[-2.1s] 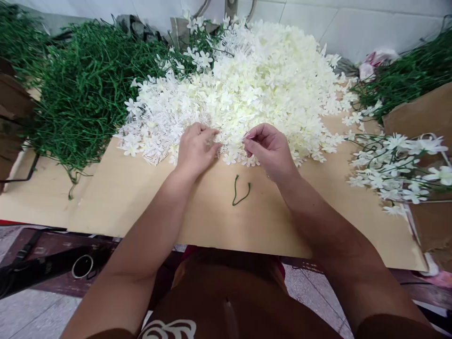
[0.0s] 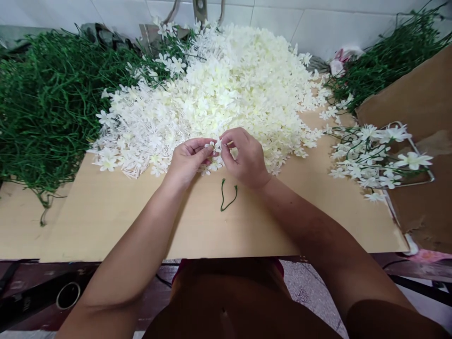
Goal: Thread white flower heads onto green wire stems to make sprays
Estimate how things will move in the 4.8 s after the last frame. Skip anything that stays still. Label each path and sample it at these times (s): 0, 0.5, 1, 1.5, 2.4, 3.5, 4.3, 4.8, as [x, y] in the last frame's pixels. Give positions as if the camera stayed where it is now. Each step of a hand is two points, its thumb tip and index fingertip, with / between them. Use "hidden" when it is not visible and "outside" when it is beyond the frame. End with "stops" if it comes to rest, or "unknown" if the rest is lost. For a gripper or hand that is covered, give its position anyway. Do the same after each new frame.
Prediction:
left hand: [221, 148]/[215, 143] [216, 147]/[210, 144] [219, 150]/[215, 145] [214, 151]/[215, 143] [214, 152]/[214, 143] [214, 149]/[213, 148] [211, 149]/[206, 151] [210, 153]/[208, 155]
right hand: [227, 146]/[223, 149] [221, 148]/[218, 152] [223, 150]/[218, 153] [224, 149]/[219, 152] [221, 149]/[218, 155] [214, 146]/[223, 144] [216, 147]/[224, 145] [212, 153]/[221, 153]

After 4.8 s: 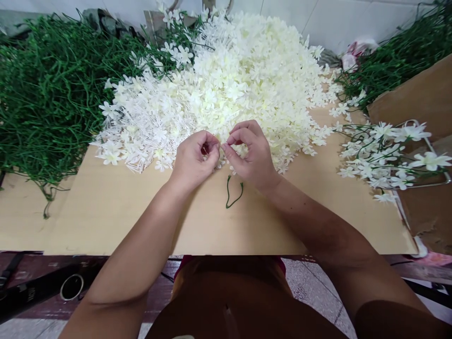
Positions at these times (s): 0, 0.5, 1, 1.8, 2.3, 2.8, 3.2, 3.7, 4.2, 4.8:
green forked wire stem: [233, 195] [233, 195] [233, 195] [229, 176] [227, 170] [227, 170] [226, 169] [226, 173] stops
white flower head: [221, 149] [224, 145] [235, 157] [240, 160] [237, 162] [238, 162] [235, 162] [234, 164] [234, 163] [230, 164]
left hand: [217, 148]/[215, 150] [217, 149]/[213, 150] [231, 171]/[218, 175] [223, 173]/[226, 176] [234, 164]/[229, 164] [235, 165]/[230, 165] [234, 163]/[228, 165] [236, 167]/[229, 168] stops
right hand: [220, 148]/[229, 148] [225, 147]/[220, 139] [234, 158]/[240, 155] [241, 160]/[243, 159] [241, 159]/[241, 160] [241, 158]/[243, 159] [237, 160]/[241, 158] [231, 164]/[242, 164] [229, 163]/[241, 163] [223, 164]/[237, 164]

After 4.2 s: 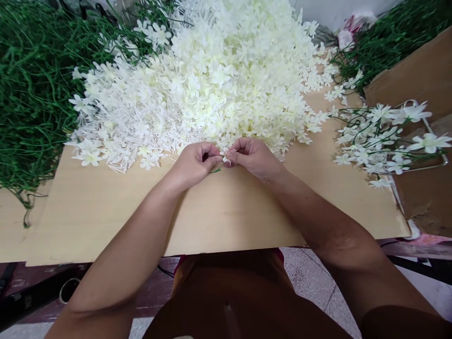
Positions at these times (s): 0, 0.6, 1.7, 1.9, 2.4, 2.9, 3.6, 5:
green forked wire stem: [217, 169] [214, 168] [217, 167] [216, 167] [215, 163] [214, 193] stops
white flower head: [225, 156] [221, 158] [227, 157] [225, 154] [247, 156] [236, 182] stops
left hand: [222, 161]/[219, 163] [224, 161]/[218, 162] [234, 159]/[219, 170] [238, 156]/[219, 168] [217, 147]/[212, 159] [203, 192]/[203, 192] [196, 204]/[200, 210] [230, 153]/[216, 148]
right hand: [217, 157]/[232, 156] [211, 158]/[228, 158] [219, 168]/[232, 159] [217, 162]/[230, 156] [238, 158]/[253, 156] [218, 150]/[218, 156] [194, 109]/[199, 111] [232, 151]/[235, 154]

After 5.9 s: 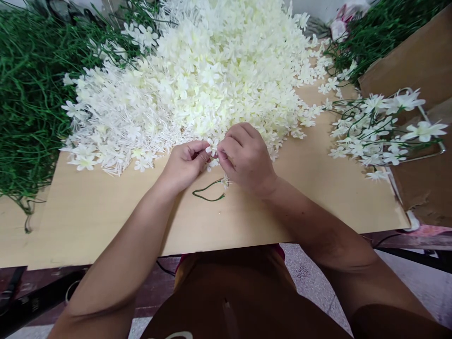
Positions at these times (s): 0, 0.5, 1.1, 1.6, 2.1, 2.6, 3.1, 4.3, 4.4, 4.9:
left hand: [218, 154]/[214, 159] [215, 159]/[213, 167] [219, 153]/[212, 151] [222, 149]/[210, 152] [215, 154]/[213, 158] [212, 152]/[211, 156] [214, 152]/[208, 153] [213, 147]/[211, 150] [216, 147]/[212, 146] [224, 151]/[214, 151]
right hand: [224, 146]/[221, 156] [221, 149]/[219, 157] [224, 148]/[225, 155] [223, 147]/[226, 154] [222, 149]/[224, 155] [220, 149]/[223, 153] [220, 150]/[225, 150] [222, 150]/[226, 152] [217, 149]/[227, 149] [208, 153]/[223, 152]

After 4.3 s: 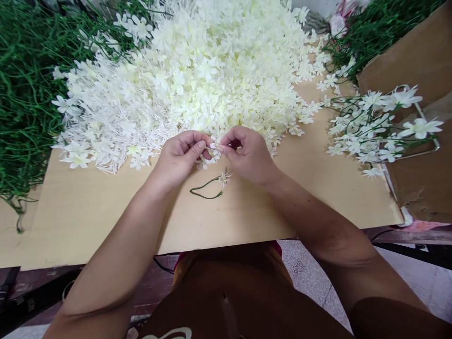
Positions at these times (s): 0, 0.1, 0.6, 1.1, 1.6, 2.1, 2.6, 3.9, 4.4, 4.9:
left hand: [211, 144]/[209, 147] [214, 144]/[210, 144] [222, 148]/[212, 148] [211, 147]/[209, 150] [213, 148]/[210, 152] [213, 147]/[207, 152] [220, 148]/[206, 152] [222, 146]/[209, 150] [225, 147]/[210, 150] [230, 157]/[213, 160]
right hand: [220, 147]/[224, 149] [215, 146]/[225, 147] [206, 150]/[220, 149] [206, 150]/[224, 157] [208, 144]/[225, 155] [214, 138]/[222, 149] [212, 150]/[219, 148] [210, 151]/[223, 157] [209, 148]/[222, 160] [206, 165]/[220, 151]

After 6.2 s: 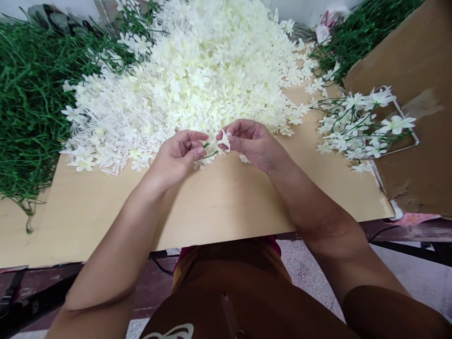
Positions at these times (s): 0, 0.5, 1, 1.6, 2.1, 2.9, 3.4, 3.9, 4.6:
white flower head: [224, 140] [214, 150] [214, 148] [212, 151] [213, 154] stops
left hand: [210, 151]/[205, 145] [217, 152]/[205, 159] [216, 152]/[205, 158] [217, 153]/[204, 161] [214, 155]/[203, 161] [207, 158]/[203, 162] [207, 161]/[204, 163] [210, 157]/[205, 163] [213, 156]/[206, 163]
right hand: [224, 139]/[230, 139] [211, 150]/[220, 151] [210, 150]/[224, 149] [207, 156]/[220, 152] [204, 158]/[218, 154] [202, 164]/[218, 158] [201, 165]/[218, 159] [205, 158]/[218, 157] [205, 161]/[219, 156]

